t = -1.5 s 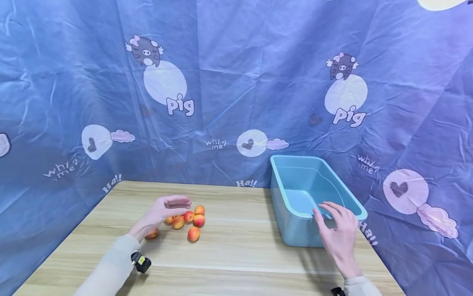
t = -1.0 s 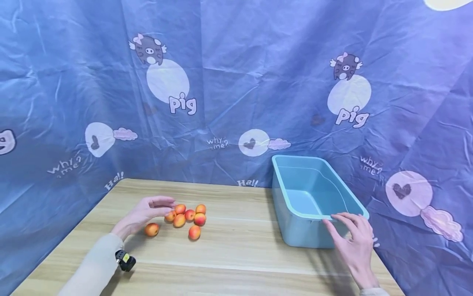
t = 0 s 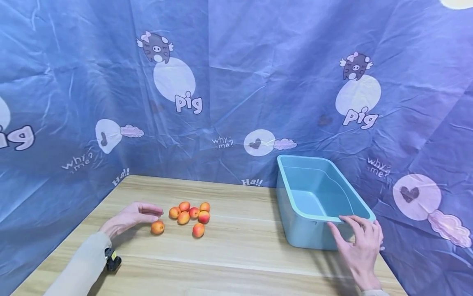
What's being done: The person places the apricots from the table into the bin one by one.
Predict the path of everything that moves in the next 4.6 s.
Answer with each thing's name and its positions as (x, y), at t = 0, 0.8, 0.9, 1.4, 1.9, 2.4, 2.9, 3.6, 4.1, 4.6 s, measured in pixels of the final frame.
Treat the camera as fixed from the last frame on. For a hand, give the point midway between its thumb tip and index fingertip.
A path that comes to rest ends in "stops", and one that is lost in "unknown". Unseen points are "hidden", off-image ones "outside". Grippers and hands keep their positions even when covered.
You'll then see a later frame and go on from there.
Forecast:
orange-red apricot: (157, 228) (158, 231) (158, 231) (159, 228) (163, 218) (174, 213) (188, 205) (207, 198) (216, 194) (226, 193)
left hand: (161, 217) (162, 234) (162, 234) (162, 230) (167, 221) (179, 214) (195, 207) (212, 200) (221, 197) (231, 195)

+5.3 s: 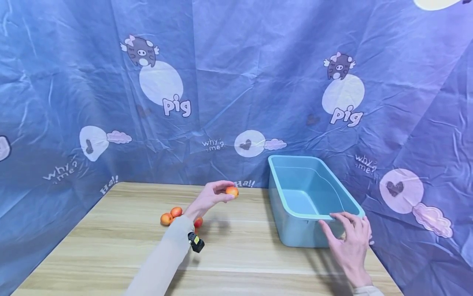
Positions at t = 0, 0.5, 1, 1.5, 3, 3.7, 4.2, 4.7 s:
orange-red apricot: (232, 192) (248, 190) (263, 188) (278, 184) (295, 190) hidden hidden hidden
left hand: (238, 192) (255, 190) (271, 188) (286, 184) (305, 190) (304, 188) (284, 183) (254, 189)

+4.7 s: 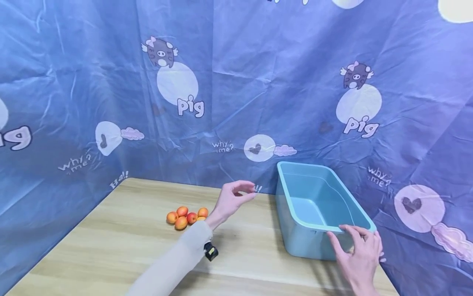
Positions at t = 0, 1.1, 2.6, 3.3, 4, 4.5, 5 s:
orange-red apricot: (195, 236) (195, 236) (195, 236) (194, 236) (192, 238) (194, 234) (202, 225)
left hand: (259, 191) (220, 205) (203, 231) (200, 239) (199, 242) (201, 238) (209, 230)

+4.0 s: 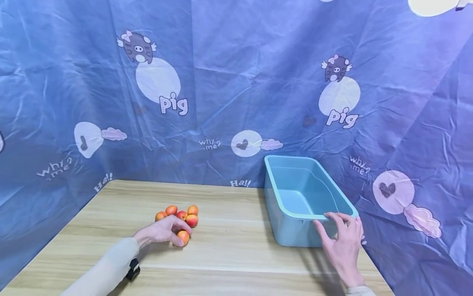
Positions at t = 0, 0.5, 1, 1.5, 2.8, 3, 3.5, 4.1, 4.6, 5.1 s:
orange-red apricot: (183, 238) (184, 234) (192, 224) (204, 215) (231, 196) (235, 192) (247, 185) (261, 182) (278, 185) (288, 187)
left hand: (190, 241) (191, 237) (200, 229) (210, 221) (239, 199) (243, 193) (255, 187) (269, 182) (285, 186) (296, 187)

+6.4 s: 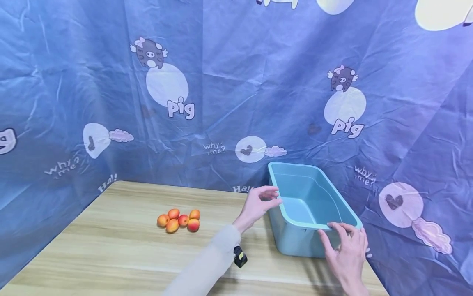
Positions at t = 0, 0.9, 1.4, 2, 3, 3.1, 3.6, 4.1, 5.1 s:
left hand: (286, 196) (239, 193) (215, 195) (185, 204) (166, 212) (167, 213) (167, 218) stops

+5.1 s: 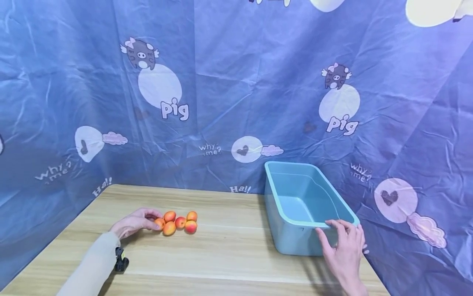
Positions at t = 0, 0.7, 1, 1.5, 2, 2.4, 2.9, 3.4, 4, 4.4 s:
orange-red apricot: (159, 224) (159, 224) (158, 225) (161, 214) (187, 200) (206, 198) (216, 196) (226, 193) (248, 191) (259, 187)
left hand: (164, 226) (165, 226) (163, 227) (166, 215) (192, 203) (213, 202) (223, 198) (234, 196) (255, 193) (266, 188)

